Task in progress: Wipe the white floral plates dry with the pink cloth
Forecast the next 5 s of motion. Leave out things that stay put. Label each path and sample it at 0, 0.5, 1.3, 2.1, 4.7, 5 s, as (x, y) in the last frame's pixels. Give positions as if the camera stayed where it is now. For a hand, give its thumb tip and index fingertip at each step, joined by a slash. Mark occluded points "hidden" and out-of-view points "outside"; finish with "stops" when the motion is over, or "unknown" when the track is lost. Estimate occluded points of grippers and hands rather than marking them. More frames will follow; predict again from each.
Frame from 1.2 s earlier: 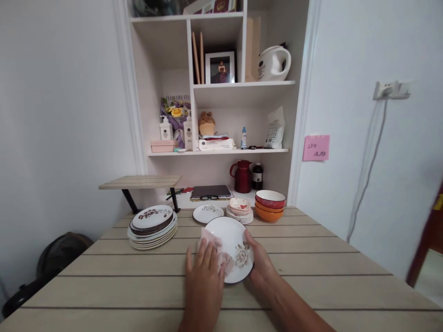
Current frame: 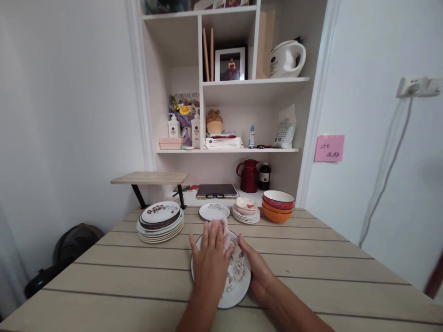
white floral plate: (223, 270) (239, 240) (245, 239) (240, 244) (230, 235) (235, 242)
pink cloth: (223, 237) (233, 229) (232, 239) (235, 240) (212, 250) (210, 242)
left hand: (229, 246)/(225, 224) (243, 243)/(239, 227) (238, 250)/(239, 244) (242, 256)/(241, 241) (218, 241)/(214, 237) (216, 238)/(204, 230)
right hand: (237, 234)/(220, 239) (257, 222)/(240, 222) (263, 224)/(248, 222) (257, 225)/(240, 227) (241, 234)/(237, 225) (247, 235)/(243, 222)

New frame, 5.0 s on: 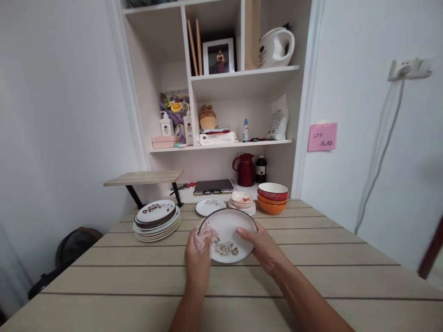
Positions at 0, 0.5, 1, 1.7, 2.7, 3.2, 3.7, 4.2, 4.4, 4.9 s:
white floral plate: (228, 236) (230, 230) (227, 231) (235, 228) (235, 217) (238, 231) (239, 219) (237, 227) (238, 232) (238, 221)
pink cloth: (204, 238) (208, 238) (205, 241) (216, 221) (213, 225) (214, 227) (218, 224) (212, 223) (213, 222) (216, 225)
left hand: (209, 234)/(198, 227) (215, 232)/(210, 229) (210, 234)/(204, 230) (221, 226)/(218, 216) (220, 220)/(216, 215) (223, 224)/(217, 217) (227, 221)/(223, 215) (219, 219)/(214, 212) (222, 222)/(215, 214) (225, 220)/(220, 213)
right hand: (238, 228)/(236, 216) (242, 222)/(235, 220) (238, 226)/(236, 219) (242, 225)/(241, 217) (241, 223)/(239, 214) (245, 219)/(242, 214) (255, 212)/(250, 206) (249, 221)/(249, 203) (245, 220)/(241, 214) (250, 216)/(247, 213)

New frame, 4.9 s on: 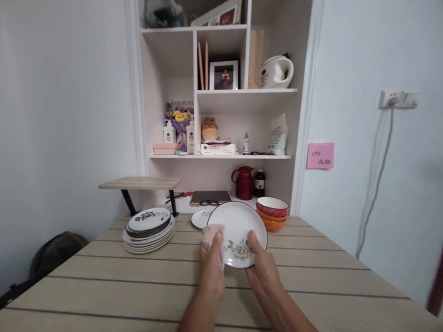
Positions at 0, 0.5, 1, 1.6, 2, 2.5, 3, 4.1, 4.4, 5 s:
white floral plate: (236, 235) (228, 237) (236, 248) (233, 234) (242, 241) (236, 243) (235, 231) (237, 239) (240, 230) (244, 245)
pink cloth: (213, 239) (203, 237) (209, 235) (213, 244) (213, 238) (207, 232) (213, 242) (205, 234) (216, 242) (214, 239)
left hand: (222, 233)/(217, 226) (212, 231)/(206, 225) (218, 234)/(213, 224) (219, 236)/(214, 229) (223, 236)/(219, 229) (215, 231)/(211, 224) (221, 235)/(220, 228) (216, 231)/(214, 224) (225, 235)/(223, 227) (226, 238)/(222, 234)
right hand: (249, 231)/(245, 228) (246, 231)/(246, 223) (246, 233)/(245, 226) (247, 230)/(241, 225) (251, 233)/(252, 218) (248, 231)/(245, 225) (251, 229)/(243, 223) (247, 233)/(248, 221) (249, 229)/(248, 222) (258, 230)/(268, 207)

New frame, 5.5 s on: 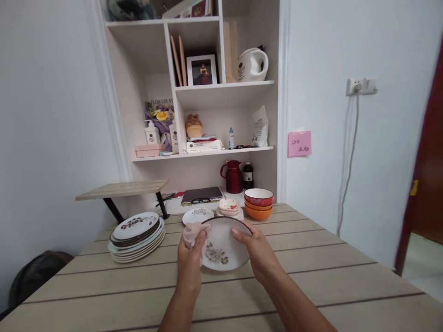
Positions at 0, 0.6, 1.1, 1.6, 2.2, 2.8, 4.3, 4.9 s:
white floral plate: (224, 243) (227, 226) (228, 242) (222, 234) (215, 233) (223, 244) (227, 244) (227, 243)
pink cloth: (195, 235) (209, 242) (201, 238) (191, 236) (195, 242) (202, 247) (210, 248) (209, 246)
left hand: (206, 231)/(200, 224) (215, 233)/(213, 224) (211, 237)/(210, 232) (201, 231)/(200, 223) (205, 235)/(200, 231) (212, 239)/(207, 239) (215, 242)/(211, 243) (216, 239)/(213, 238)
right hand: (232, 229)/(230, 219) (241, 221)/(231, 216) (235, 230)/(236, 218) (233, 227)/(236, 213) (228, 228)/(220, 227) (232, 237)/(223, 230) (232, 231)/(233, 224) (239, 223)/(234, 224)

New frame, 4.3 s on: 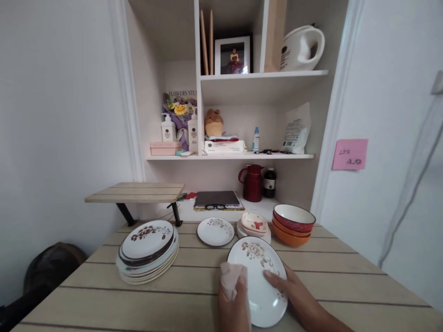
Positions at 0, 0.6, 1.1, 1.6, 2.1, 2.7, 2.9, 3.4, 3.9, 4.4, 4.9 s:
white floral plate: (258, 280) (256, 278) (247, 275) (238, 283) (246, 277) (239, 292) (248, 278) (244, 283) (241, 287) (241, 304) (242, 300)
pink cloth: (233, 279) (233, 277) (225, 275) (211, 270) (231, 270) (223, 290) (236, 279) (255, 294) (231, 270) (241, 272) (254, 288)
left hand: (242, 275)/(232, 270) (243, 271)/(237, 266) (237, 271)/(227, 261) (220, 267)/(210, 261) (235, 285)/(228, 256) (239, 293)/(241, 258) (224, 271)/(214, 251) (240, 300)/(251, 287) (220, 274)/(227, 260) (227, 281)/(233, 258) (240, 293)/(250, 269)
right hand: (268, 268)/(261, 250) (275, 255)/(263, 250) (268, 254)/(254, 249) (247, 271)/(235, 267) (263, 262)/(246, 262) (259, 269)/(239, 268) (265, 264)/(246, 264) (262, 267)/(243, 266) (262, 267)/(239, 266) (256, 271)/(237, 274) (259, 270)/(239, 274)

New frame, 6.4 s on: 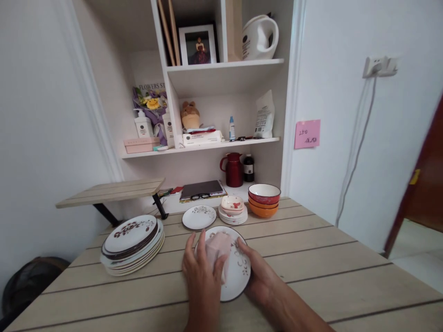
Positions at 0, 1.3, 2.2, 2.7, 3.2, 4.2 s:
white floral plate: (223, 263) (232, 244) (234, 243) (216, 270) (226, 251) (217, 268)
pink cloth: (219, 251) (220, 249) (229, 258) (210, 245) (234, 257) (222, 249)
left hand: (216, 254)/(205, 235) (218, 259)/(224, 246) (224, 268)/(235, 246) (207, 255)/(215, 234) (227, 267)/(238, 247) (219, 260)/(222, 238)
right hand: (235, 239)/(220, 244) (248, 227)/(230, 231) (250, 226)/(231, 229) (230, 242)/(213, 246) (243, 231)/(225, 235) (233, 240)/(216, 245)

